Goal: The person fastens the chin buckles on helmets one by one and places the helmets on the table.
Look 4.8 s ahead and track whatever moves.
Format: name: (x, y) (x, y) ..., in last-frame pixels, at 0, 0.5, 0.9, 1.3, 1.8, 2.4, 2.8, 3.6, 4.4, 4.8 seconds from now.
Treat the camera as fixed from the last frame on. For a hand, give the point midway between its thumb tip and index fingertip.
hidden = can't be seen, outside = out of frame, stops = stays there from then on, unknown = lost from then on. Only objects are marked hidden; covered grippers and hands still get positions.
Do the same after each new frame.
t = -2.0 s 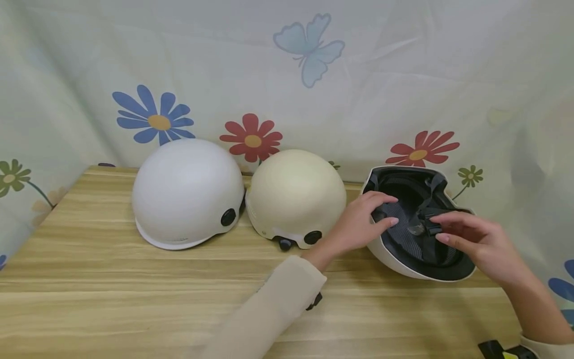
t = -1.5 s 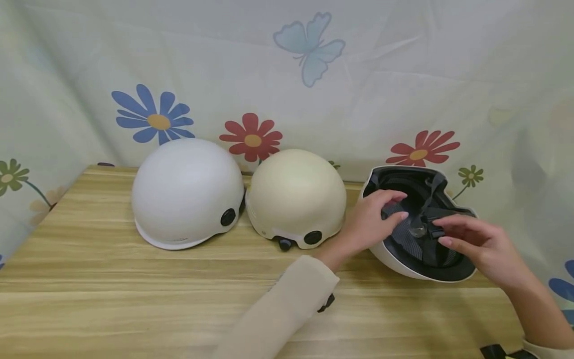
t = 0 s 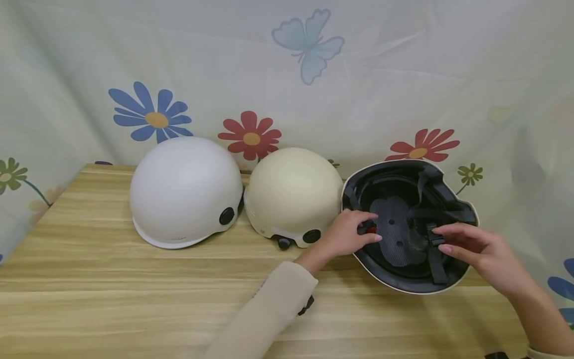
left hand: (371, 225) (366, 229) (363, 227) (359, 228) (358, 229) (354, 227) (354, 229) (351, 226) (361, 211) (357, 216)

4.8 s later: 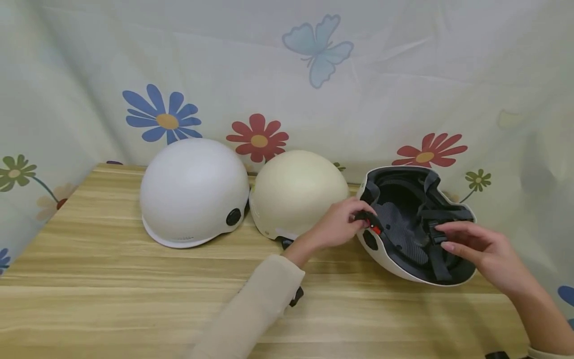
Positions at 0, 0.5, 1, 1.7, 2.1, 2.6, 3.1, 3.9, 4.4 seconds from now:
left hand: (363, 219) (366, 208) (373, 213) (371, 210) (373, 206) (380, 208) (381, 218) stops
right hand: (431, 235) (440, 222) (431, 217) (419, 217) (410, 216) (409, 224) stops

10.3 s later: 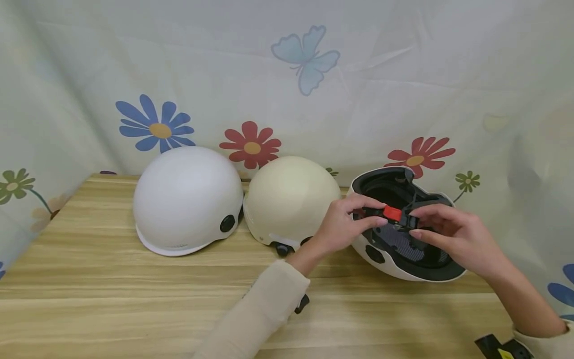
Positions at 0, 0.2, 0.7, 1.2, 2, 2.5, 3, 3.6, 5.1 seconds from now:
white helmet with black lining and red buckle: (406, 224) (406, 224) (406, 225) (405, 224) (407, 225) (406, 224) (397, 219) (397, 216) (410, 218)
left hand: (377, 214) (377, 213) (380, 217) (368, 216) (350, 231) (350, 235) (353, 227) (351, 223) (357, 228)
right hand: (403, 224) (402, 223) (398, 226) (401, 231) (390, 266) (391, 261) (396, 235) (409, 213) (441, 206)

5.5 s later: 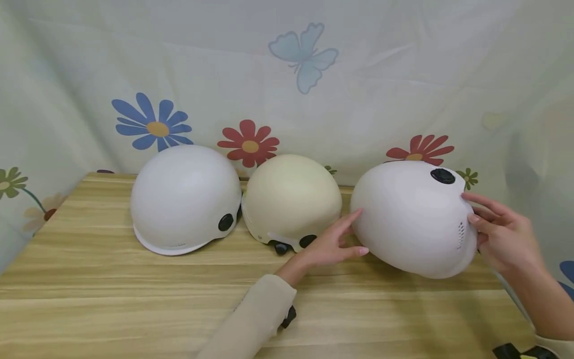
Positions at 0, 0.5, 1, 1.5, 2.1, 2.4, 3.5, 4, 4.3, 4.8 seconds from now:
white helmet with black lining and red buckle: (413, 218) (423, 220) (428, 222) (411, 222) (399, 222) (394, 219) stops
left hand: (357, 226) (362, 233) (371, 239) (363, 230) (359, 231) (357, 233) (342, 236) (308, 229) (285, 227) (250, 214)
right hand: (453, 201) (470, 206) (476, 222) (450, 235) (433, 244) (425, 240) (420, 239) (404, 241) (398, 244) (383, 247)

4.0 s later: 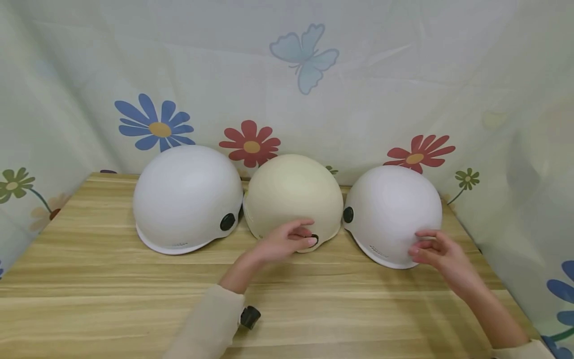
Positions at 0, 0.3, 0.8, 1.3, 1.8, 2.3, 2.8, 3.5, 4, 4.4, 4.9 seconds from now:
left hand: (308, 229) (286, 226) (251, 214) stops
right hand: (405, 240) (399, 243) (384, 247) (350, 243) (325, 245) (318, 245) (316, 245) (320, 233) (322, 228) (322, 231) (323, 233)

